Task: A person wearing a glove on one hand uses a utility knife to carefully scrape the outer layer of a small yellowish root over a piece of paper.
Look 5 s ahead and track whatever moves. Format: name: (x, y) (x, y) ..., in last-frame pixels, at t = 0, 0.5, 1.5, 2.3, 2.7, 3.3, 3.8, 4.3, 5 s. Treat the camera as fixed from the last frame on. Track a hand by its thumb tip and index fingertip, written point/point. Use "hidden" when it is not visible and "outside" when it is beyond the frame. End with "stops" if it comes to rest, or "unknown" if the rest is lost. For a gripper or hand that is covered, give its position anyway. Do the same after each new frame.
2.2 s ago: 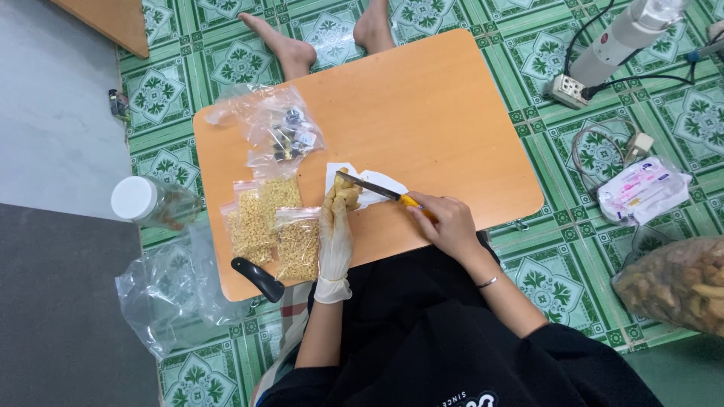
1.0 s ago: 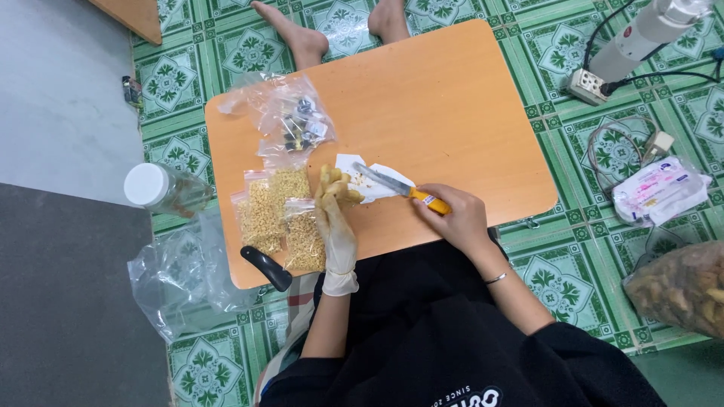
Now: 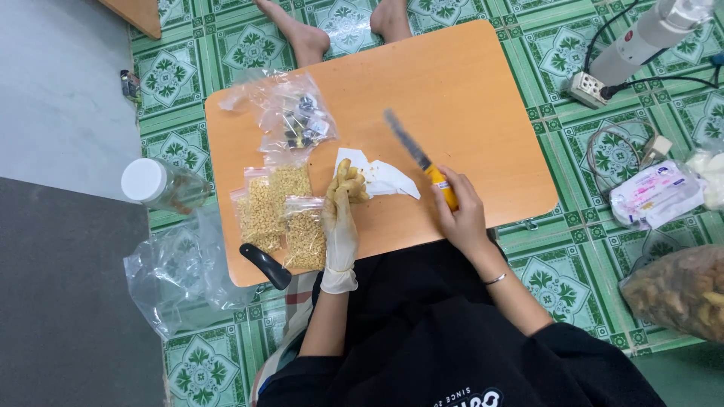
yellow-handled knife: (422, 159) (390, 188) (407, 180) (407, 177) (405, 187) (433, 161) (397, 197) (394, 201) (391, 201)
small yellowish ginger root: (352, 183) (351, 182) (350, 183) (350, 188) (352, 187) (353, 186) (359, 195) (367, 202) (370, 203)
left hand: (339, 187)/(346, 169) (348, 191)/(351, 173) (363, 200)/(348, 175) (376, 207)/(328, 172) (378, 205)/(325, 167) (366, 196)/(345, 165) (385, 216)/(361, 174) (388, 221)/(371, 179) (385, 223)/(369, 181)
right hand: (434, 186)/(437, 166) (418, 206)/(408, 189) (425, 202)/(419, 183) (429, 200)/(424, 182) (427, 203)/(424, 189) (444, 185)/(441, 169) (421, 210)/(416, 197) (417, 211)/(413, 200) (413, 212)/(407, 199)

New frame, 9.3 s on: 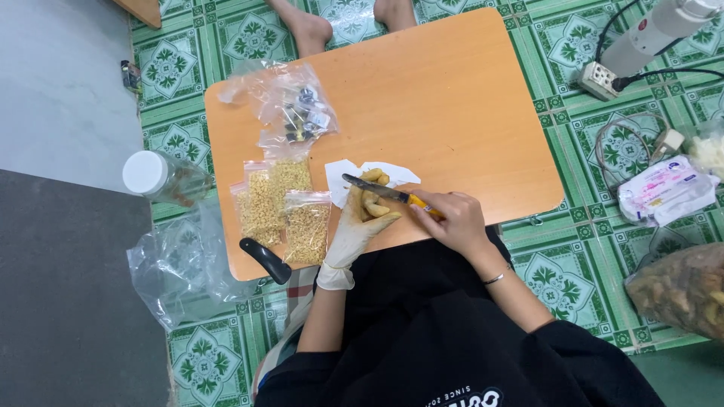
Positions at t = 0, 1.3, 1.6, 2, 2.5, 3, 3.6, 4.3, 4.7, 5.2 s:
yellow-handled knife: (395, 194) (391, 205) (399, 188) (397, 193) (390, 203) (393, 197) (391, 200) (412, 177) (401, 185) (396, 194)
left hand: (400, 218)/(374, 174) (401, 220)/(374, 169) (396, 220)/(367, 169) (394, 214)/(372, 171) (399, 219)/(374, 171) (397, 218)/(368, 165) (386, 209)/(369, 171) (381, 202)/(367, 166) stops
right hand: (416, 206)/(415, 193) (414, 213)/(411, 200) (420, 205)/(421, 192) (418, 205)/(420, 194) (414, 213)/(413, 201) (414, 208)/(416, 196) (415, 211)/(416, 199) (431, 194)/(427, 178) (418, 203)/(418, 189) (419, 206)/(415, 194)

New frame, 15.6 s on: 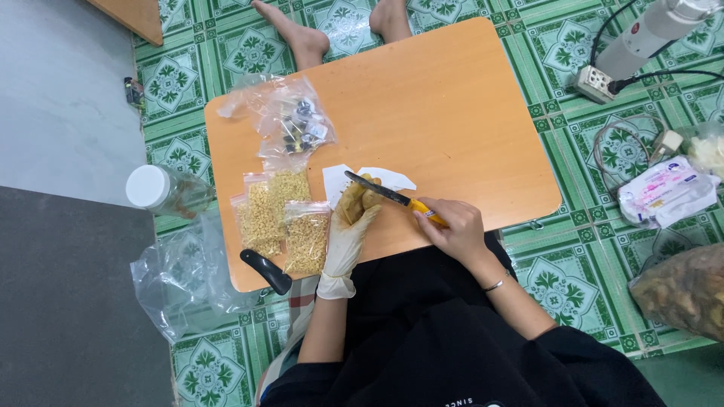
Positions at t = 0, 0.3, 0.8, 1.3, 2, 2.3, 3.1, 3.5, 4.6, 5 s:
right hand: (419, 213)/(420, 201) (418, 214)/(419, 204) (418, 213)/(419, 203) (416, 215)/(416, 206) (413, 213)/(411, 203) (415, 213)/(412, 200) (424, 197)/(413, 189) (413, 209)/(411, 200) (414, 203)/(405, 197) (416, 206)/(406, 197)

